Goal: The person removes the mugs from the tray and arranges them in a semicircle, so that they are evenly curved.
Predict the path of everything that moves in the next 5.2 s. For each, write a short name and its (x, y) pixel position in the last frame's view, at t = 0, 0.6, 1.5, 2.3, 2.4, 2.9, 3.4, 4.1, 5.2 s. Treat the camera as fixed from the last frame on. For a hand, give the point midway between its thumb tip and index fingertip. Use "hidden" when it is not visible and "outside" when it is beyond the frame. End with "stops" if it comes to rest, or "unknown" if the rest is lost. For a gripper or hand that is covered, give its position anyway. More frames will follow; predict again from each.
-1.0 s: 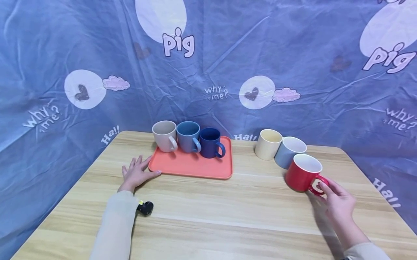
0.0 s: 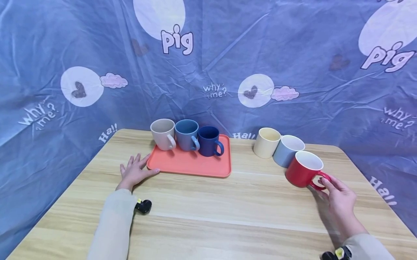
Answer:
right hand: (330, 176) (332, 175) (332, 176) (342, 162) (342, 159) (321, 141) (277, 136) (230, 143) (222, 147)

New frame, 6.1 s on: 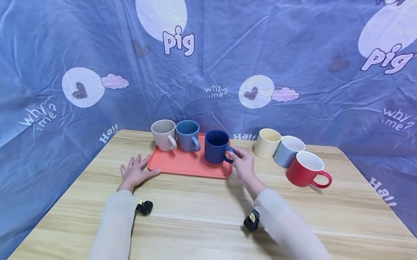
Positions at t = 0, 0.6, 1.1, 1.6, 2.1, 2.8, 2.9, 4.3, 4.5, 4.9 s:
navy blue mug: (216, 147) (233, 150) (250, 160) (268, 174) (287, 187) (307, 191) (309, 191) (318, 191) stops
right hand: (233, 150) (253, 154) (274, 165) (297, 182) (317, 195) (337, 202) (339, 202) (350, 203) stops

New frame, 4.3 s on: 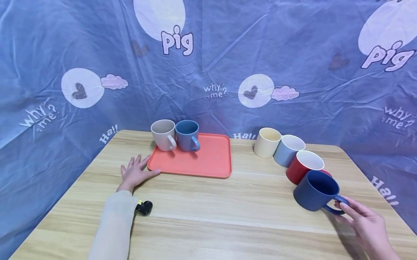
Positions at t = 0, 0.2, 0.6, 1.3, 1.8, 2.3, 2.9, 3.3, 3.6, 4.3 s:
right hand: (350, 202) (351, 203) (352, 203) (352, 203) (359, 187) (336, 156) (285, 136) (244, 134) (225, 133) (203, 138)

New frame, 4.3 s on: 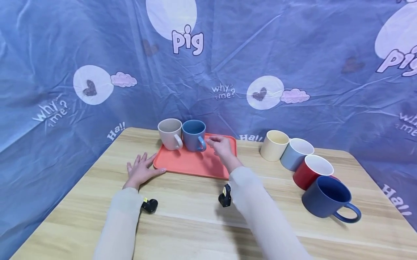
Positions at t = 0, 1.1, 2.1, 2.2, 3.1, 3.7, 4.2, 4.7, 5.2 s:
teal blue mug: (194, 136) (194, 136) (197, 138) (198, 139) (211, 142) (227, 155) (248, 173) (271, 189) (288, 198)
right hand: (210, 139) (203, 142) (210, 143) (211, 142) (229, 147) (249, 163) (273, 183) (301, 203) (318, 215)

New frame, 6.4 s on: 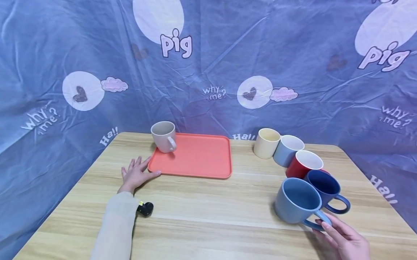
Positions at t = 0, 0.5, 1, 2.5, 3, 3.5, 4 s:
right hand: (328, 219) (336, 220) (338, 220) (338, 221) (342, 216) (342, 176) (282, 135)

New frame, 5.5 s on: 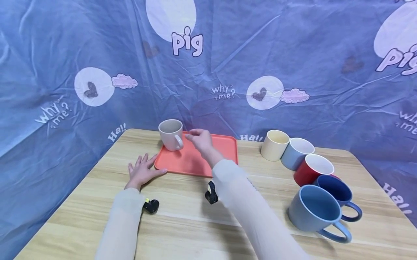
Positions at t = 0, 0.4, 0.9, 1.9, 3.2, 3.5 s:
light gray mug: (171, 135) (171, 135) (171, 135) (173, 137) (180, 148) (183, 143)
right hand: (190, 134) (184, 140) (180, 143) (181, 144) (192, 152) (195, 149)

